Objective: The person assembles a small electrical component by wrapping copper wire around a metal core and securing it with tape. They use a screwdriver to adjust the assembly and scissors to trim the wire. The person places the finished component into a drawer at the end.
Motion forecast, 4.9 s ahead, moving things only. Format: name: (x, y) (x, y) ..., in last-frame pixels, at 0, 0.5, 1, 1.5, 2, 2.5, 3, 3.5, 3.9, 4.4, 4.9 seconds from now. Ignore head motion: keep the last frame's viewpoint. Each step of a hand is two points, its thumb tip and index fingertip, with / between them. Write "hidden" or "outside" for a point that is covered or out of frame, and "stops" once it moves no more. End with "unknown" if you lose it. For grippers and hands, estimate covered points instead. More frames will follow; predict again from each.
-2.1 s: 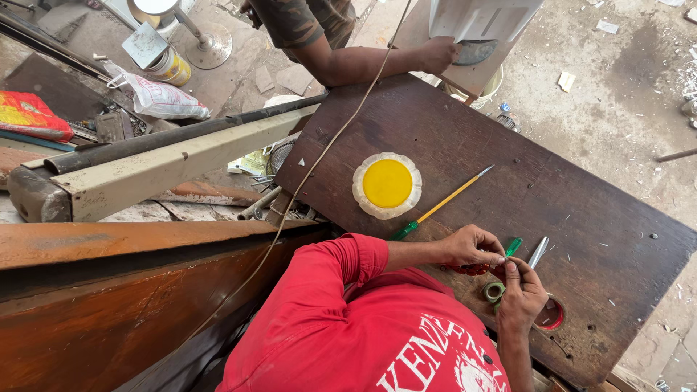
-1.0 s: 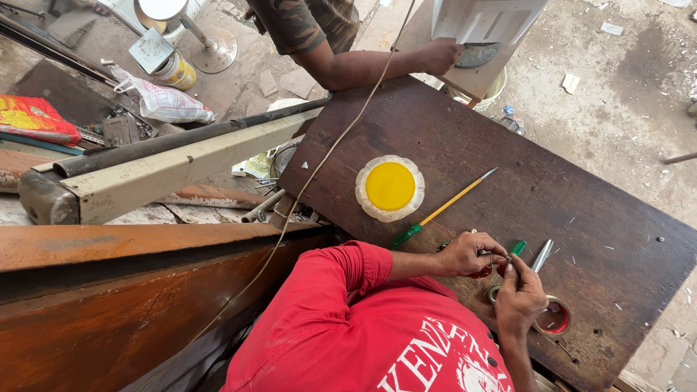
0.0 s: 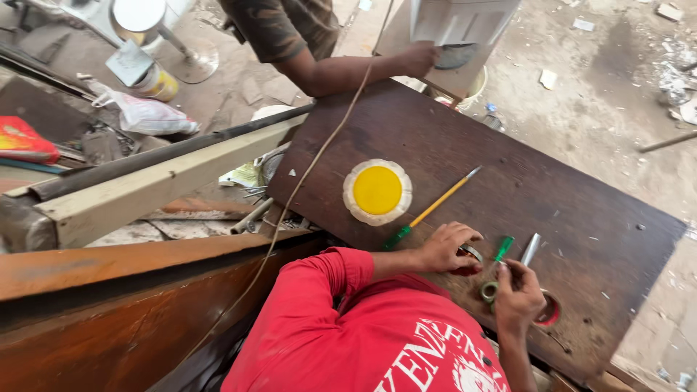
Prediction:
left hand: (479, 265)/(481, 240) (478, 264)/(487, 249) (479, 265)/(492, 252) (473, 267)/(487, 253) (473, 267)/(485, 255) (474, 267)/(487, 254) (478, 268)/(490, 256) (477, 263)/(493, 254) (477, 262)/(492, 245) (478, 263)/(491, 249) (477, 264)/(490, 251)
right hand: (508, 269)/(512, 264) (485, 275)/(490, 271) (495, 272)/(499, 270) (489, 272)/(494, 270) (486, 270)/(490, 266) (488, 272)/(492, 269) (489, 271)/(493, 266) (484, 271)/(489, 266) (487, 270)/(494, 265) (490, 268)/(496, 263) (494, 269)/(498, 264)

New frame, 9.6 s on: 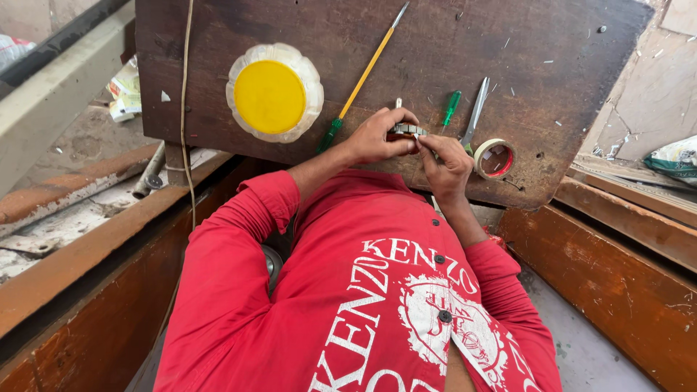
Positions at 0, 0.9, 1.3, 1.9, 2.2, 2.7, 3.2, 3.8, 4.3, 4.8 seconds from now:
motor stator with copper windings: (406, 134) (406, 133) (408, 131) (410, 132) (409, 132) (407, 130) (404, 133) (409, 154) stops
left hand: (410, 141)/(414, 123) (412, 134)/(414, 124) (414, 134)/(414, 124) (414, 135)/(418, 122) (413, 134)/(417, 122) (412, 137)/(416, 121) (410, 138)/(418, 120) (404, 167)/(408, 147) (405, 166)/(409, 148) (404, 168)/(414, 151)
right hand: (420, 142)/(422, 135) (422, 139)/(421, 131) (421, 136)/(421, 131) (423, 138)/(421, 128) (422, 136)/(425, 125) (423, 140)/(422, 129) (428, 136)/(422, 128) (411, 169)/(423, 147) (413, 166)/(424, 146) (413, 162)/(425, 136)

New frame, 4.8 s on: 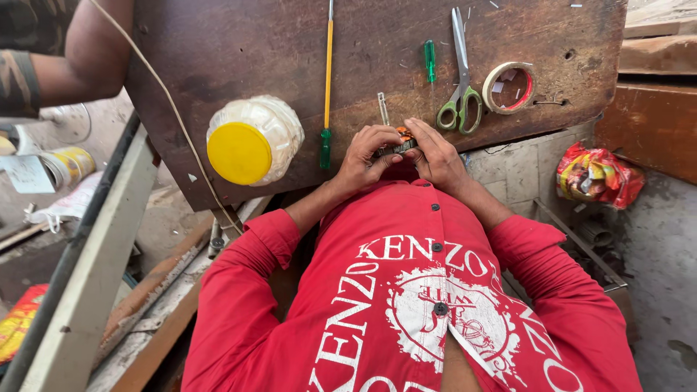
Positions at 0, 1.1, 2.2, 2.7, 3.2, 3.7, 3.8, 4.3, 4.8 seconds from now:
motor stator with copper windings: (397, 144) (387, 134) (381, 137) (386, 140) (393, 132) (391, 123) (391, 127) (391, 124) (393, 122)
small green screwdriver: (430, 65) (430, 65) (430, 65) (426, 96) (471, 84) (429, 85) (426, 90) (411, 90) (460, 73)
left hand: (400, 160)/(400, 141) (383, 140)/(383, 125) (378, 147)/(371, 128) (388, 151)/(379, 127) (393, 145)/(388, 124) (391, 133)/(386, 116) (392, 132)/(386, 117) (392, 131)/(387, 116) (389, 129)/(389, 108)
right hand: (409, 150)/(410, 121) (456, 139)/(464, 117) (459, 137)/(463, 127) (421, 119)/(427, 120) (430, 108)/(425, 105) (396, 116)/(409, 97) (392, 115)/(404, 97) (388, 114)/(398, 107) (418, 100)/(427, 94)

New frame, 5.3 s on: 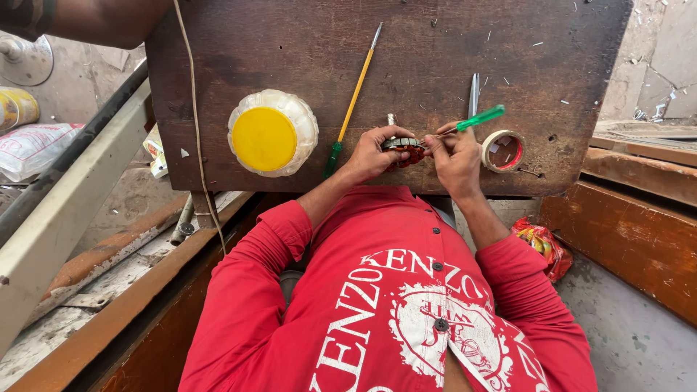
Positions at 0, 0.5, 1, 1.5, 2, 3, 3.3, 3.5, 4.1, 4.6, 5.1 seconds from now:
motor stator with copper windings: (404, 150) (392, 152) (388, 150) (414, 160) (403, 166) stops
small green screwdriver: (474, 121) (469, 103) (428, 120) stops
green-handled scissors: (473, 105) (473, 105) (473, 105) (473, 105) (473, 105) (463, 153) (428, 159) (427, 159) (456, 149) (459, 130) (459, 130)
small white insulation paper piece: hidden hidden hidden hidden hidden (423, 129) (419, 124) (421, 131) (430, 154) stops
left hand: (407, 156)/(413, 137) (401, 158)/(407, 140) (398, 155)/(403, 137) (425, 169)/(426, 138) (431, 147)/(430, 145) (418, 127)/(421, 118) (417, 130)/(421, 123) (418, 132)/(421, 124) (423, 150)/(428, 142) (426, 159)/(431, 151) (428, 161)/(433, 152)
right hand: (429, 136)/(441, 130) (438, 135)/(445, 126) (489, 145)/(502, 145) (493, 157)/(495, 152) (439, 165)/(435, 156) (439, 181)/(463, 144) (406, 201)/(432, 146) (406, 200)/(432, 144) (446, 167)/(454, 150) (439, 160)/(435, 149) (441, 157)/(436, 149)

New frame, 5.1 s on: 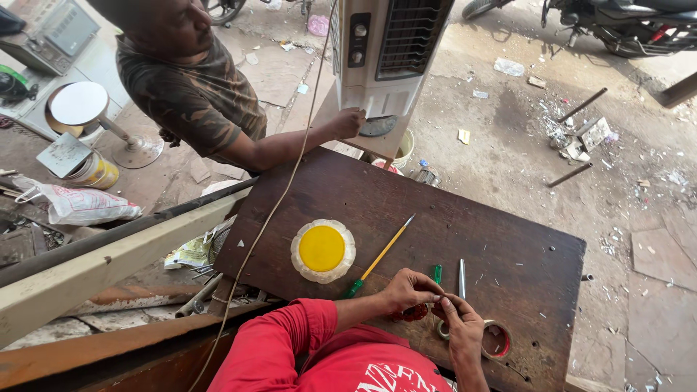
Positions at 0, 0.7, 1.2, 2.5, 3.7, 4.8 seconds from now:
motor stator with copper windings: (415, 311) (418, 290) (412, 293) (418, 300) (417, 305) (419, 310)
small white insulation paper piece: (442, 296) (435, 291) (429, 288) (425, 290) hidden hidden
left hand: (437, 298)/(442, 292) (432, 286)/(436, 278) (413, 294)/(416, 278) (419, 294)/(419, 286) (420, 302)/(421, 295) (414, 305)/(422, 295)
right hand: (447, 301)/(443, 294) (441, 293)/(443, 281) (433, 297)/(434, 291) (431, 299)/(428, 290) (426, 306)/(425, 297) (425, 310)/(419, 301)

